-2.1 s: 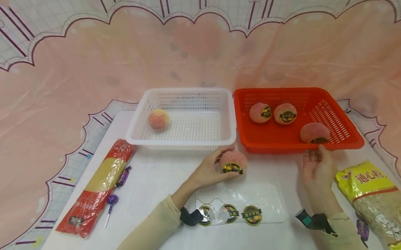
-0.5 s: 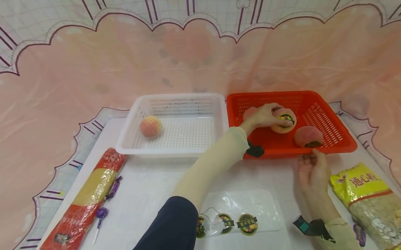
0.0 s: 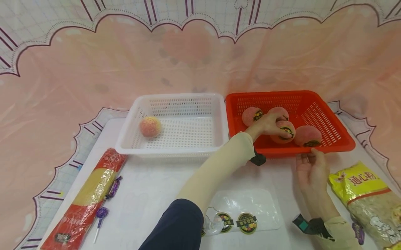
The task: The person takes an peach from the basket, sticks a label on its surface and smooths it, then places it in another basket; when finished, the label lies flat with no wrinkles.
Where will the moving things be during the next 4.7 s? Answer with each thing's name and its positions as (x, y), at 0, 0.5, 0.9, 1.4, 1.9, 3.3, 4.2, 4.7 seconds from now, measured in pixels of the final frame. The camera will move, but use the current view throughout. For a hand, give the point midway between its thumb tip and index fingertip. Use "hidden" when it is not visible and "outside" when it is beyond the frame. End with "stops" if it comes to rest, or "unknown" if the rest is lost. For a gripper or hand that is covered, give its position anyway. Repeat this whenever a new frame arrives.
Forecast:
left hand: (285, 128) (281, 130) (278, 121) (239, 136) (194, 166) (161, 154) stops

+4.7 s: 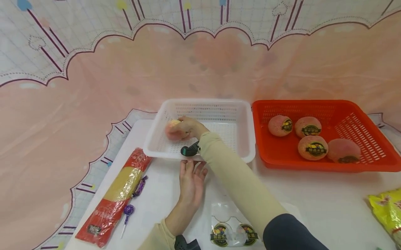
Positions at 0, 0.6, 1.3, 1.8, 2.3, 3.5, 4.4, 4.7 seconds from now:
pink and yellow peach: (175, 130) (178, 124) (222, 148) (242, 184) (252, 188) (257, 177) stops
round black and gold sticker: (272, 237) (272, 237) (272, 237) (272, 237) (272, 237) (272, 237) (268, 203) (262, 186)
left hand: (187, 157) (188, 158) (188, 157) (188, 158) (206, 165) (238, 212) (247, 206) (249, 192)
right hand: (170, 125) (174, 118) (218, 141) (242, 176) (248, 179) (269, 202) (259, 209) (254, 192)

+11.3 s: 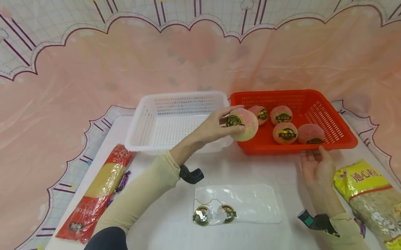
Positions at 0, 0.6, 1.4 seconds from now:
pink and yellow peach: (243, 125) (257, 109) hidden
round black and gold sticker: (234, 122) (253, 105) hidden
left hand: (240, 119) (255, 101) unknown

